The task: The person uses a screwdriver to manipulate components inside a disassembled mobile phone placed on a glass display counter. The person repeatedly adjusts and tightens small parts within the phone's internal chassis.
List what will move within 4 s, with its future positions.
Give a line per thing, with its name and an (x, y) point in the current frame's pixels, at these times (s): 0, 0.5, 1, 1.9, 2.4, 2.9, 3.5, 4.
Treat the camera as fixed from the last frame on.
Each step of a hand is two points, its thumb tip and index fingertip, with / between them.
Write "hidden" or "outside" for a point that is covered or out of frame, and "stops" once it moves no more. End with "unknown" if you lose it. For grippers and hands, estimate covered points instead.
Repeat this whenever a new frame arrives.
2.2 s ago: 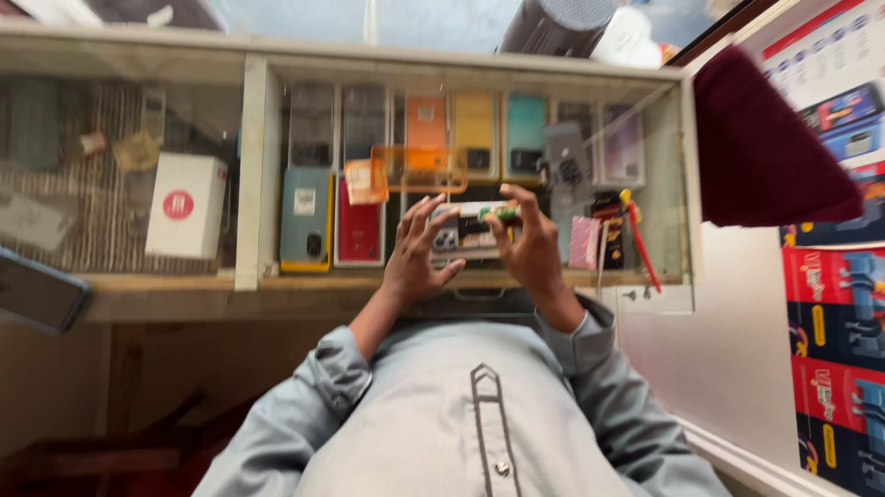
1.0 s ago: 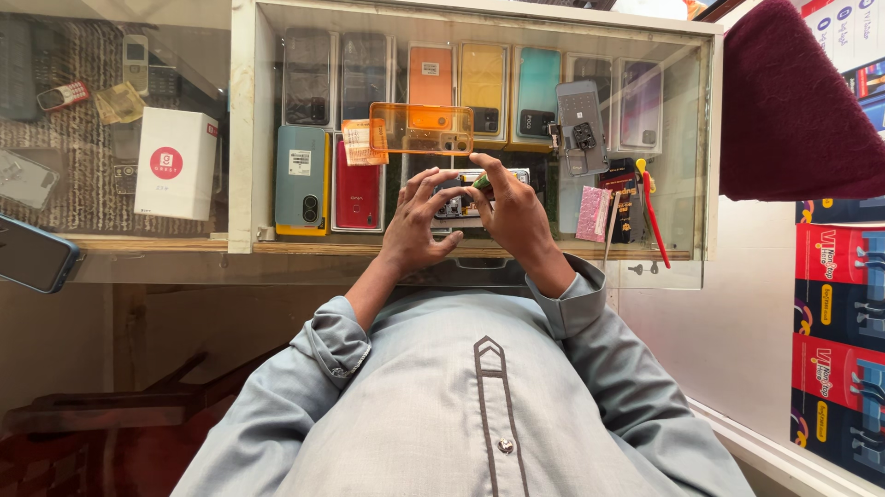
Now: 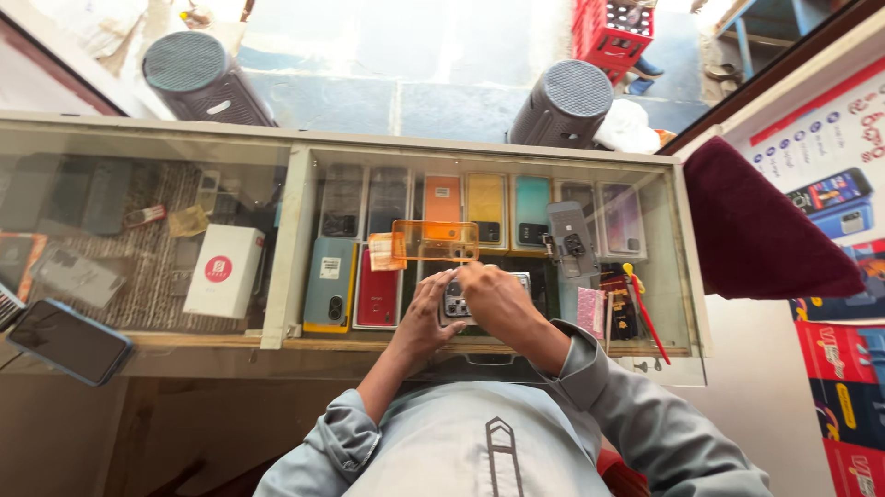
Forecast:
green and yellow screwdriver: hidden hidden hidden hidden (475, 296) (516, 307) (532, 310) (530, 302)
left hand: (463, 327)/(452, 271) (463, 323)/(451, 273) (463, 324)/(452, 276) (462, 324)/(453, 277) (454, 304)/(447, 276) (441, 249)/(436, 247) (449, 241)/(444, 242) (466, 279)/(466, 274)
right hand: (470, 288)/(465, 280) (467, 307)/(467, 286) (473, 290)/(476, 284) (467, 307)/(468, 291) (471, 298)/(486, 294) (502, 308)/(512, 301) (521, 308)/(528, 303) (517, 300)/(524, 294)

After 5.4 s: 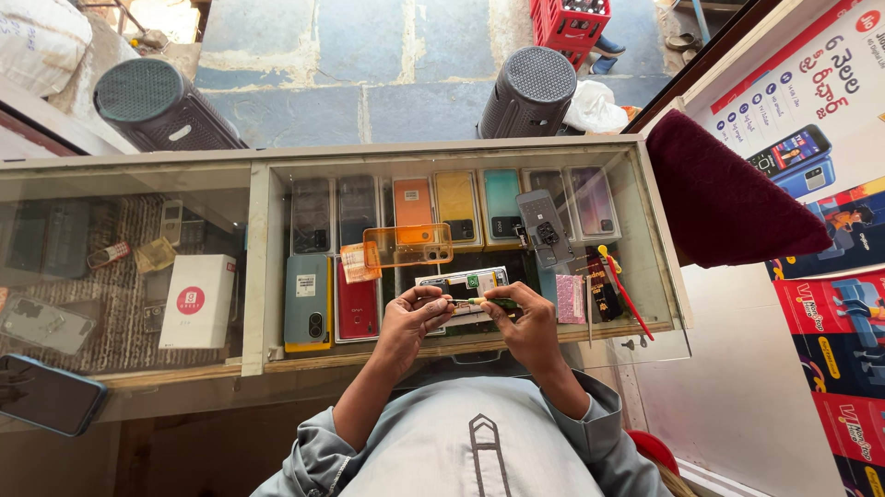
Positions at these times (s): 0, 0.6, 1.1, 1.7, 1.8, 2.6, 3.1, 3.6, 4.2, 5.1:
green and yellow screwdriver: (492, 301) (495, 295) (453, 285) hidden hidden hidden hidden hidden hidden (448, 295)
left hand: (441, 299)/(440, 292) (425, 310)/(413, 284) (437, 327)/(428, 283) (436, 324)/(420, 282) (435, 324)/(421, 283) (438, 319)/(409, 272) (393, 283)/(391, 270) (385, 244)/(383, 242) (396, 278)/(393, 281) (402, 299)/(411, 299)
right hand: (484, 304)/(485, 295) (487, 295)/(493, 289) (445, 286)/(454, 279) (421, 279)/(432, 273) (420, 279)/(431, 273) (418, 277)/(424, 275) (417, 284)/(411, 273) (414, 288)/(414, 286) (414, 288)/(416, 284) (435, 299)/(441, 288)

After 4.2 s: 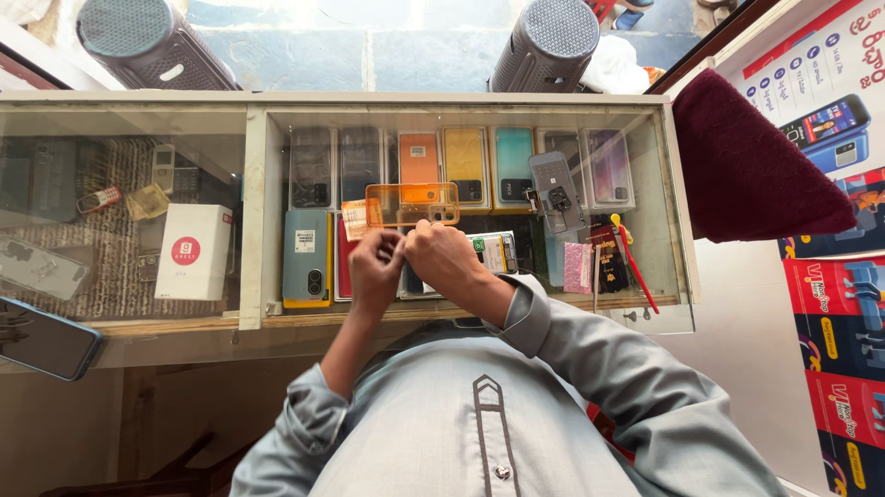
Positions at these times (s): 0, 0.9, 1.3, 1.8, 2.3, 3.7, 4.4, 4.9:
green and yellow screwdriver: hidden (460, 260) (477, 272) (478, 274) (476, 274) (461, 251) (433, 249) hidden
opened phone with exposed internals: (476, 255) (476, 255) (476, 255) (476, 255) (476, 255) (458, 257) stops
left hand: (405, 240)/(401, 242) (410, 262)/(419, 262) (418, 262)/(427, 265) (418, 262)/(427, 263) (421, 266)/(429, 266) (449, 294)/(447, 251) (438, 295)/(433, 257) (437, 290)/(424, 246)
right hand: (423, 251)/(425, 247) (446, 264)/(452, 252) (463, 273)/(468, 262) (465, 276)/(470, 265) (464, 279)/(472, 265) (453, 253)/(469, 253) (428, 254)/(442, 248) (422, 258)/(438, 247)

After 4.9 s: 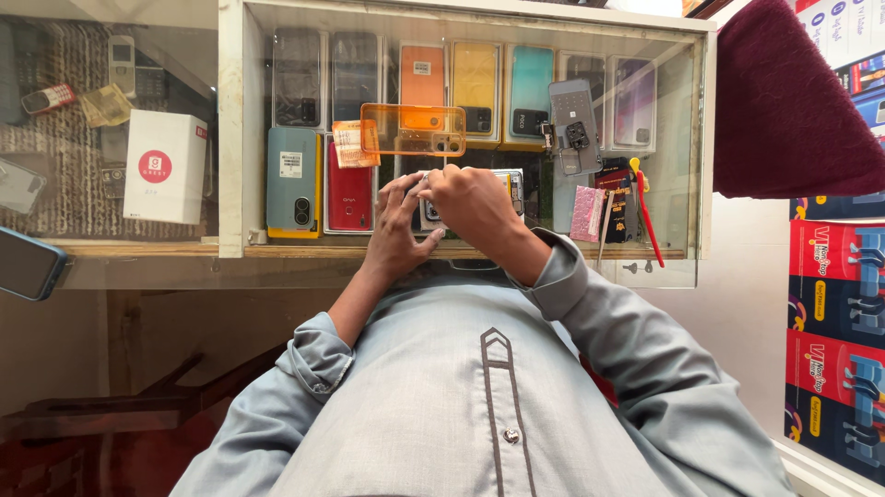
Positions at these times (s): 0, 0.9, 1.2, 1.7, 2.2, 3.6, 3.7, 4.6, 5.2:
left hand: (439, 233)/(428, 184) (434, 232)/(420, 184) (433, 234)/(422, 184) (432, 236)/(422, 184) (435, 235)/(424, 185) (417, 132)/(415, 131) (416, 130)/(413, 129) (447, 127)/(440, 126) (469, 171)/(469, 166)
right hand: (426, 198)/(444, 187) (434, 216)/(429, 190) (438, 225)/(443, 199) (432, 213)/(440, 198) (429, 219)/(438, 194) (515, 205)/(523, 197) (522, 205)/(528, 197) (513, 208)/(521, 201) (521, 198)/(529, 190)

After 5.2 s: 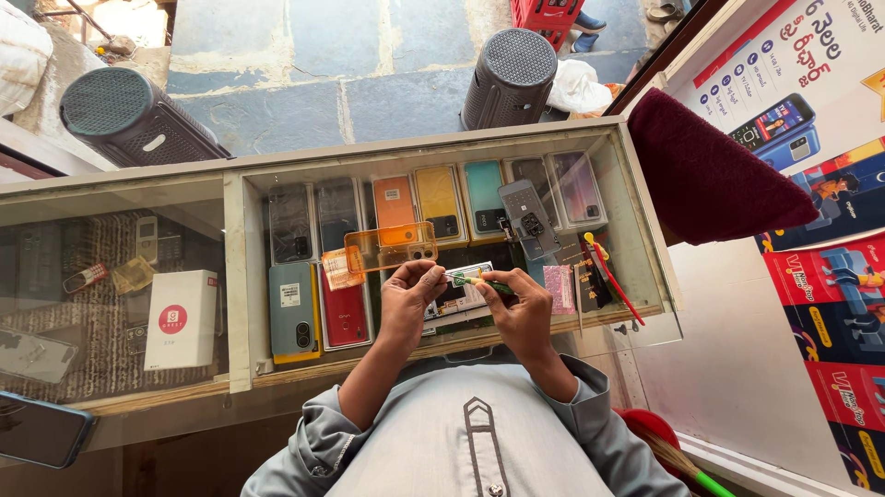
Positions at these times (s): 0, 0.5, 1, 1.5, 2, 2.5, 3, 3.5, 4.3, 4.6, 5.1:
green and yellow screwdriver: (488, 284) (489, 286) (488, 288) (490, 290) (492, 289) (494, 294) (494, 298) (496, 297) (477, 283) (450, 275) (430, 269)
left hand: (433, 268)/(433, 263) (433, 272)/(433, 267) (436, 275)/(437, 269) (435, 274)/(434, 269) (436, 279)/(438, 275) (439, 284)/(437, 277) (440, 290)/(437, 283) (444, 294)/(440, 285) (421, 310)/(406, 281) (432, 318)/(414, 276) (435, 317)/(419, 269)
right hand: (479, 283)/(485, 275) (479, 285)/(485, 277) (477, 289)/(483, 280) (478, 290)/(482, 280) (481, 293)/(484, 281) (484, 293)/(489, 284) (485, 298)/(485, 289) (488, 295)/(486, 289) (469, 285)/(474, 278) (441, 275)/(451, 269) (423, 273)/(433, 265)

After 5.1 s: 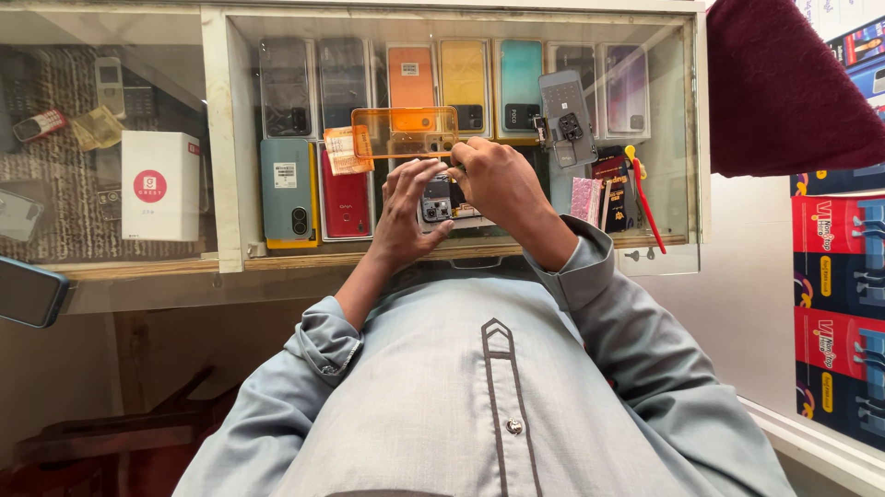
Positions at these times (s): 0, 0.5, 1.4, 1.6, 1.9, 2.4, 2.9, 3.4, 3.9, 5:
green and yellow screwdriver: (455, 168) (440, 167) hidden hidden hidden hidden hidden hidden hidden (466, 189)
left hand: (450, 223)/(441, 167) (441, 224)/(429, 169) (445, 233)/(420, 160) (446, 234)/(418, 158) (446, 234)/(418, 159) (444, 234)/(420, 162) (393, 158)/(391, 150) (388, 130)/(387, 127) (389, 130)/(382, 128) (408, 181)/(406, 174)
right hand: (447, 172)/(458, 164) (429, 170)/(443, 162) (424, 163)/(444, 165) (428, 169)/(438, 161) (438, 160)/(446, 162) (428, 175)/(438, 160) (427, 170)/(427, 163) (430, 173)/(424, 163) (427, 170)/(421, 162) (453, 193)/(458, 180)

